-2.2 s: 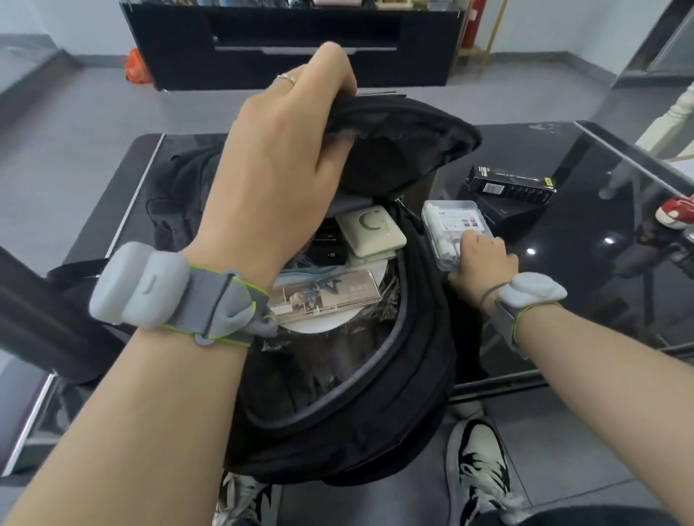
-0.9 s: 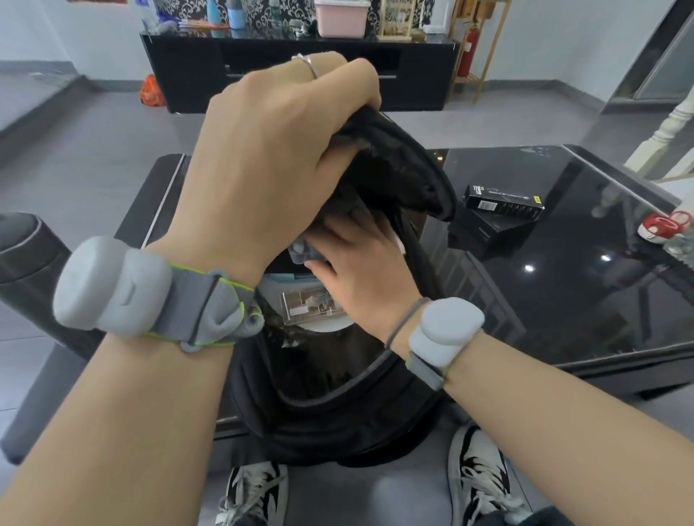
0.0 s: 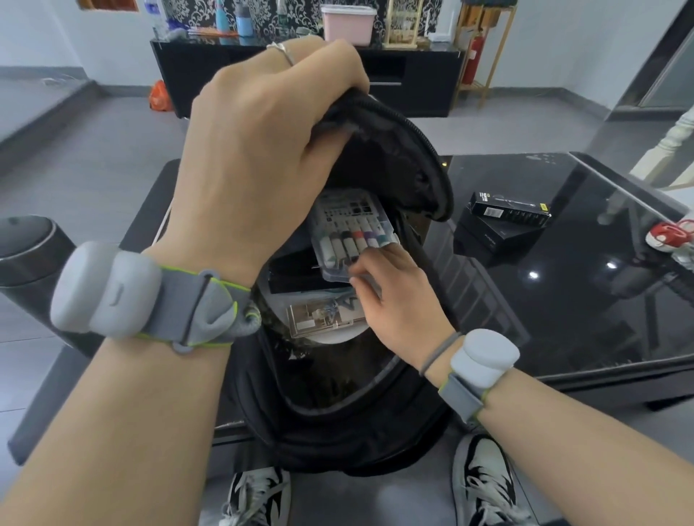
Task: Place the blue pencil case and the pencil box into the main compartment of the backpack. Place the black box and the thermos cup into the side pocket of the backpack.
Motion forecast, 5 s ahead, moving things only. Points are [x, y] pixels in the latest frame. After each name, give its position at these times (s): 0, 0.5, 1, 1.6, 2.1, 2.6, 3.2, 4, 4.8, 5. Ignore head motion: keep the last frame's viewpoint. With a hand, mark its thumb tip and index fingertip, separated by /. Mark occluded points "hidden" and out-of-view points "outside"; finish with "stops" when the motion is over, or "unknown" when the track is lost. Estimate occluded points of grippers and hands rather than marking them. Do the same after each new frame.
black backpack: [325, 312] [330, 313] [330, 307] [334, 288] [328, 285] [332, 292] [340, 293] [345, 297] [355, 296] [355, 302]
clear bluish plastic pencil case: [351, 233] [330, 232] hidden hidden hidden hidden hidden hidden hidden hidden
left hand: [331, 106]/[342, 91] [339, 131]/[362, 115] [378, 236]/[377, 225] [314, 352]/[310, 332] [315, 372]/[309, 350] [356, 408]/[321, 359] [412, 362]/[416, 354] [463, 331]/[446, 340] [318, 392]/[295, 406] [277, 383]/[256, 405]
right hand: [361, 275]/[362, 278] [343, 246]/[335, 243] [353, 258]/[362, 275] [431, 263]/[432, 220] [402, 227]/[390, 217] [443, 266]/[447, 274] [476, 333]/[482, 338] [473, 322]/[465, 350] [464, 280]/[480, 306] [450, 314]/[457, 298]

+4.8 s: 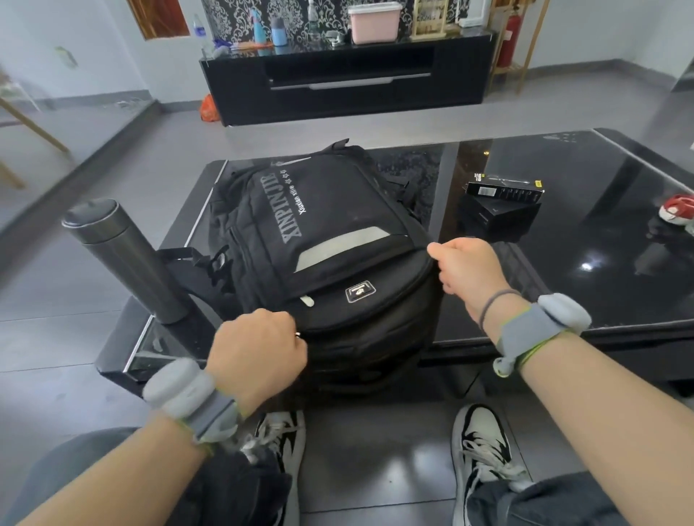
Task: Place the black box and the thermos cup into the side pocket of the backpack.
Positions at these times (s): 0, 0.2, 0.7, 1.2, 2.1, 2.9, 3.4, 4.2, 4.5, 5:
black backpack: [331, 255] [326, 257] [320, 255] [336, 252] [322, 244] [324, 238] [331, 241] [334, 238] [328, 239] [325, 239]
slim black box with barcode: [505, 189] [505, 189] [505, 189] [505, 189] [505, 189] [489, 188] [462, 234] [431, 215] [364, 239] [374, 250]
plain black box: [499, 212] [499, 212] [499, 212] [499, 212] [499, 212] [480, 209] [464, 257] [444, 220] stops
left hand: [299, 324]/[284, 336] [265, 312]/[251, 328] [219, 264]/[211, 275] [312, 224]/[312, 204] [424, 231]/[407, 199] [426, 224]/[409, 199] [378, 257]/[389, 205] [333, 219]/[324, 221] [328, 220]/[321, 220] [327, 251]/[321, 241]
right hand: [427, 244]/[441, 265] [407, 269]/[414, 257] [307, 313]/[309, 320] [347, 251]/[353, 255] [457, 208]/[489, 155] [468, 215]/[481, 181] [443, 259]/[449, 220] [414, 209]/[414, 191] [364, 268]/[359, 226] [381, 275]/[379, 249]

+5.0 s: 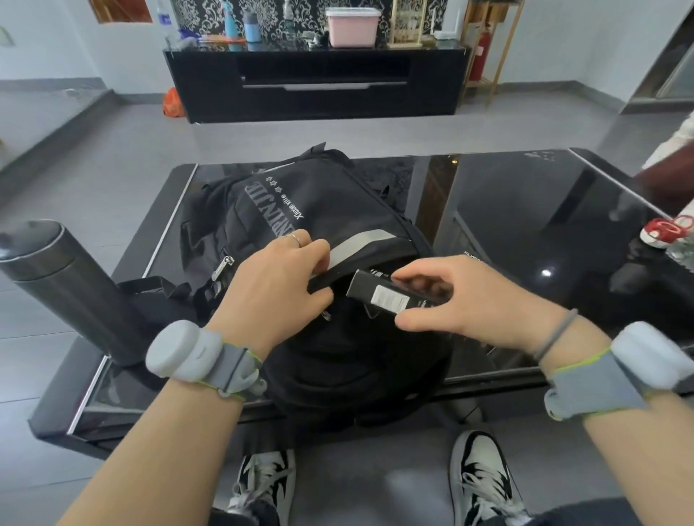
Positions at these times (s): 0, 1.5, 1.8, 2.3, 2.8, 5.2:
slim black box with barcode: [395, 296] [496, 297] [496, 297] [467, 270] [483, 267] hidden
left hand: [325, 284]/[318, 273] [322, 295]/[304, 285] [307, 290]/[295, 290] [355, 253]/[349, 243] [349, 226]/[338, 223] [338, 219]/[328, 217]
right hand: [395, 320]/[387, 284] [324, 318]/[332, 319] [412, 256]/[421, 262] [447, 288]/[469, 245] [480, 280]/[476, 256] unknown

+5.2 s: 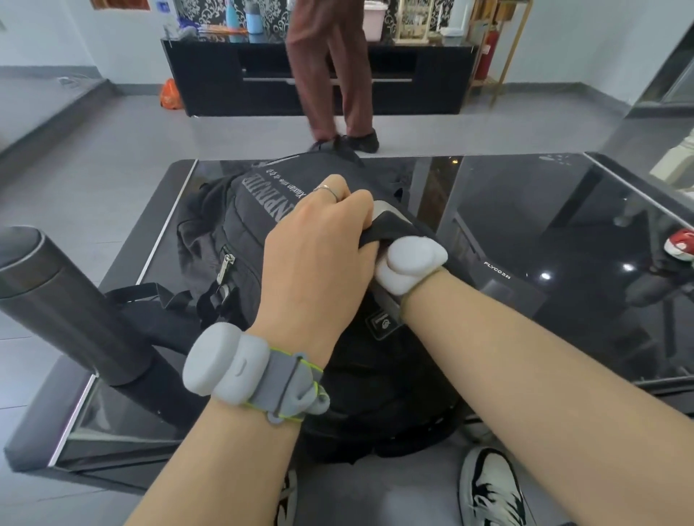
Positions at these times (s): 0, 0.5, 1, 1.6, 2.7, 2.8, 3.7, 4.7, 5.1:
black backpack: [331, 293] [346, 289] [351, 290] [352, 291] [354, 295] [353, 298] [346, 295] stops
plain black box: [501, 284] [501, 284] [506, 297] [491, 322] [413, 305] [418, 302] [404, 297] hidden hidden
left hand: [362, 233]/[351, 231] [370, 246]/[359, 237] [377, 250]/[361, 241] [391, 240]/[360, 233] [349, 236]/[339, 238] [336, 239]/[337, 234] [308, 268]/[325, 252] [322, 276]/[335, 260] [351, 288]/[349, 281]

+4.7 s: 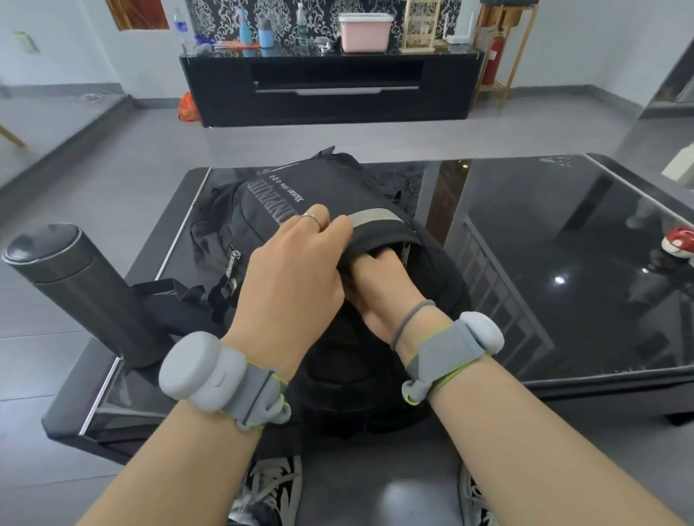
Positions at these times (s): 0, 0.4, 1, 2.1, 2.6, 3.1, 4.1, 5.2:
black backpack: [331, 277] [336, 281] [340, 278] [337, 276] [329, 283] [327, 282] [349, 274] [353, 276]
steel thermos cup: [92, 295] [92, 295] [92, 295] [92, 295] [92, 295] [120, 300] [289, 429] [240, 316]
left hand: [315, 265]/[325, 250] [341, 276]/[337, 268] [388, 265]/[381, 248] [306, 289]/[263, 334] [120, 243]/[56, 179] [144, 276]/[87, 244] [238, 332]/[214, 313] [223, 303]/[210, 308]
right hand: [341, 254]/[334, 245] [384, 276]/[388, 297] [404, 249]/[405, 274] [430, 250]/[427, 229] [316, 288]/[287, 260] [231, 299]/[215, 275] [238, 436]/[269, 335] [216, 336]/[244, 300]

